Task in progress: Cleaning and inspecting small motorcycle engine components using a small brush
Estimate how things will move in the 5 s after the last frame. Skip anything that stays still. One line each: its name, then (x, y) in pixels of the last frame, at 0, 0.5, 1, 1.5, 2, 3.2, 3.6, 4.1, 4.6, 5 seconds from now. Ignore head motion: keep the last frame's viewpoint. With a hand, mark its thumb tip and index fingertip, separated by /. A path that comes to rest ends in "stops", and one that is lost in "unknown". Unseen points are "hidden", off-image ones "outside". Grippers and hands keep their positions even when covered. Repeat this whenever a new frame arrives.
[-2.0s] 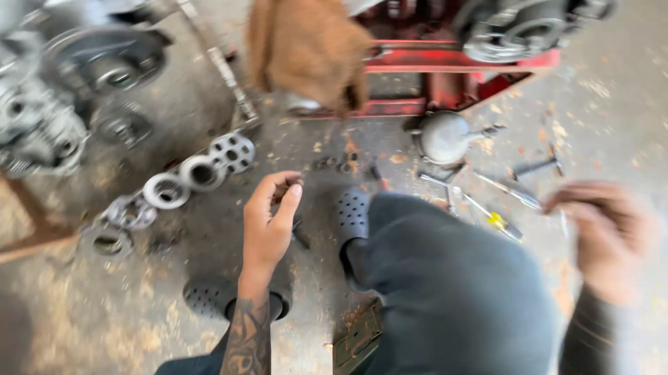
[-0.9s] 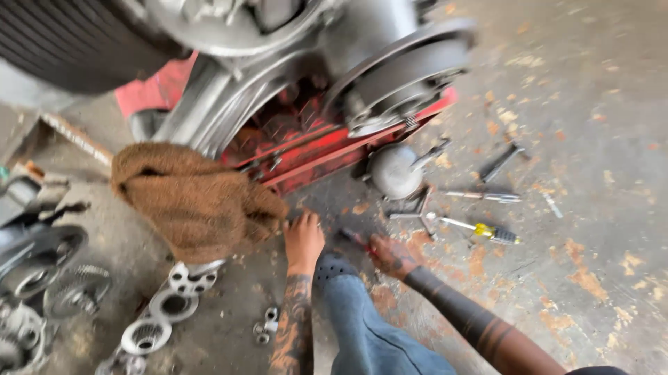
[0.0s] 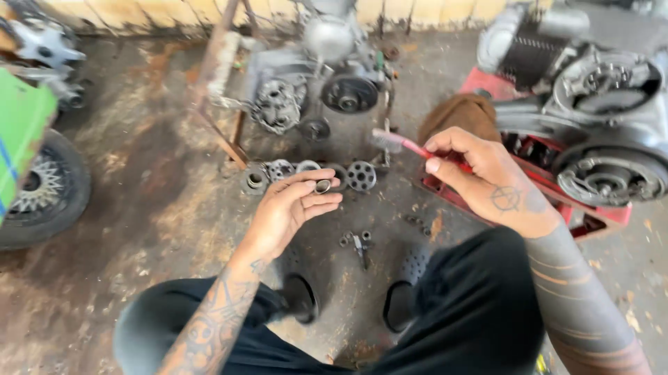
small red brush: (415, 149) (332, 183) (341, 174) (343, 172) (342, 169) (341, 177) (350, 173) (361, 162) (335, 174) (338, 171)
small metal spring cup: (323, 186) (299, 179) (323, 183) (332, 184) (331, 184) (332, 182) (339, 187) (311, 171) (329, 185) (330, 184)
left hand: (316, 187)/(331, 174) (292, 184)/(298, 170) (324, 190)/(322, 180) (328, 190)/(327, 181) (327, 189)/(327, 178) (329, 188)/(329, 178) (335, 190)/(334, 181) (310, 178)/(308, 164) (320, 185)/(329, 179) (326, 189)/(327, 180)
right hand: (433, 169)/(429, 156) (350, 190)/(347, 180) (363, 191)/(359, 190) (363, 195)/(360, 191) (362, 194)/(359, 191) (367, 197)/(363, 194) (375, 192)/(372, 191) (383, 186)/(380, 177) (363, 187)/(359, 184) (364, 188)/(356, 184)

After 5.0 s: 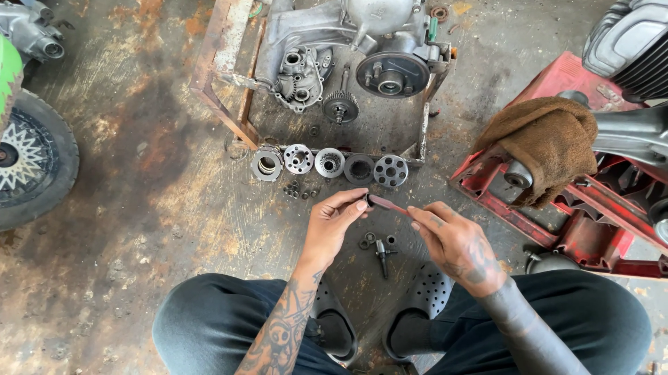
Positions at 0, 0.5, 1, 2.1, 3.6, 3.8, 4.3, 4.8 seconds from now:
small red brush: (402, 210) (411, 230) (409, 228) (415, 220) (411, 228) (417, 222) (420, 218) (422, 216)
small metal spring cup: (368, 200) (377, 214) (378, 215) (380, 208) (384, 215) (387, 220) stops
left hand: (364, 206)/(364, 192) (374, 219)/(378, 204) (376, 221)/(380, 205) (374, 217)/(378, 196) (376, 227)/(375, 221) (383, 233)/(379, 219) (388, 233)/(386, 209) (388, 231)/(386, 212)
right hand: (418, 220)/(408, 212) (430, 239)/(416, 229) (427, 233)/(419, 237) (418, 226)/(416, 217) (417, 237)/(412, 233) (423, 232)/(414, 226) (429, 222)/(419, 220) (432, 220)/(425, 216)

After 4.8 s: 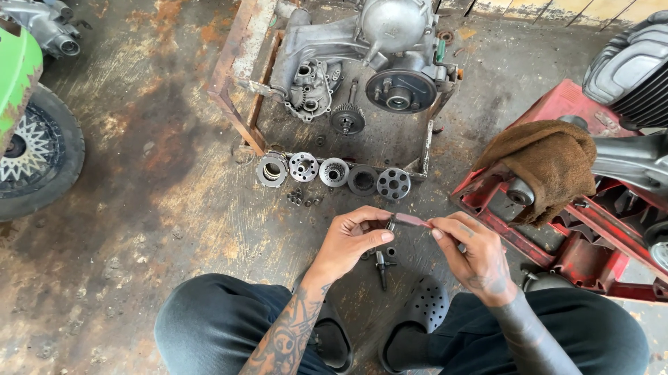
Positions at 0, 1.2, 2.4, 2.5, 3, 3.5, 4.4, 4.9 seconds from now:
right hand: (435, 229)/(428, 225) (436, 231)/(426, 226) (434, 231)/(427, 227) (435, 232)/(426, 227) (435, 230)/(429, 225) (435, 229)/(428, 224) (424, 234)/(418, 230) (424, 236)/(415, 232)

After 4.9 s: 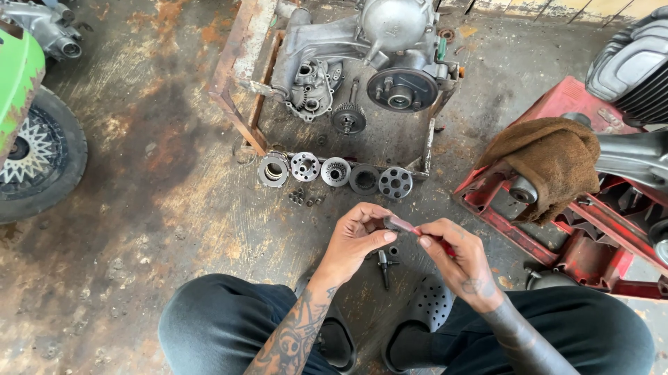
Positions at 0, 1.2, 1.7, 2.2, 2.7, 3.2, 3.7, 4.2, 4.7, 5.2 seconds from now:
small metal spring cup: (391, 225) (380, 216) (381, 214) (382, 213) (384, 214) (384, 214) (385, 214) (383, 214) (388, 218) (393, 224)
left hand: (395, 237)/(386, 216) (386, 227)/(374, 215) (382, 223)/(378, 211) (379, 218)/(383, 204) (377, 217)/(386, 203) (379, 221)/(381, 202) (378, 220)/(380, 204) (378, 220)/(383, 203) (382, 221)/(381, 196) (394, 232)/(388, 198)

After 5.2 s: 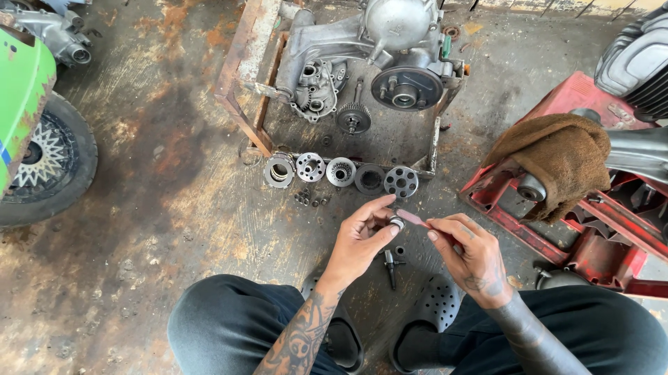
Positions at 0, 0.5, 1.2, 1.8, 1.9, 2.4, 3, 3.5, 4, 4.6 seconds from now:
small metal spring cup: (397, 223) (383, 210) (398, 229) (384, 218) (381, 217) (399, 231) (387, 216) (400, 225) (383, 212) (391, 217)
left hand: (398, 231)/(392, 197) (384, 217)/(375, 188) (399, 237)/(394, 198) (387, 227)/(372, 185) (386, 226)/(371, 184) (403, 242)/(394, 194) (388, 224)/(375, 186) (401, 233)/(390, 191) (388, 222)/(374, 184) (396, 228)/(382, 185)

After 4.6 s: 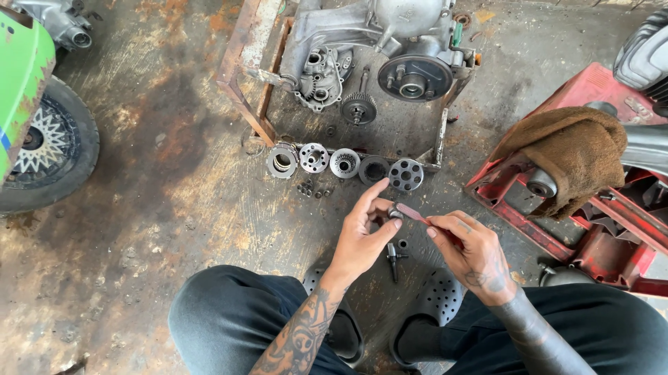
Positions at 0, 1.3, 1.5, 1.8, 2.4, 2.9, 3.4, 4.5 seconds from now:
small red brush: (425, 221) (423, 220) (421, 223) (422, 222) (423, 223) (421, 225) (422, 225) (437, 213)
small metal spring cup: (396, 214) (392, 212) (403, 221) (391, 214) (397, 219) (404, 227) (393, 206) (392, 208)
left hand: (400, 225)/(386, 181) (392, 220)/(381, 180) (403, 230)/(390, 187) (393, 223)/(379, 180) (402, 231)/(390, 188) (405, 234)/(398, 189) (401, 221)/(394, 194) (396, 219)/(392, 197)
right hand: (431, 226)/(427, 221) (429, 227)/(426, 220) (428, 229)/(425, 223) (429, 228)/(426, 222) (429, 228)/(426, 222) (429, 230)/(424, 224) (430, 230)/(427, 224) (445, 223)/(444, 216)

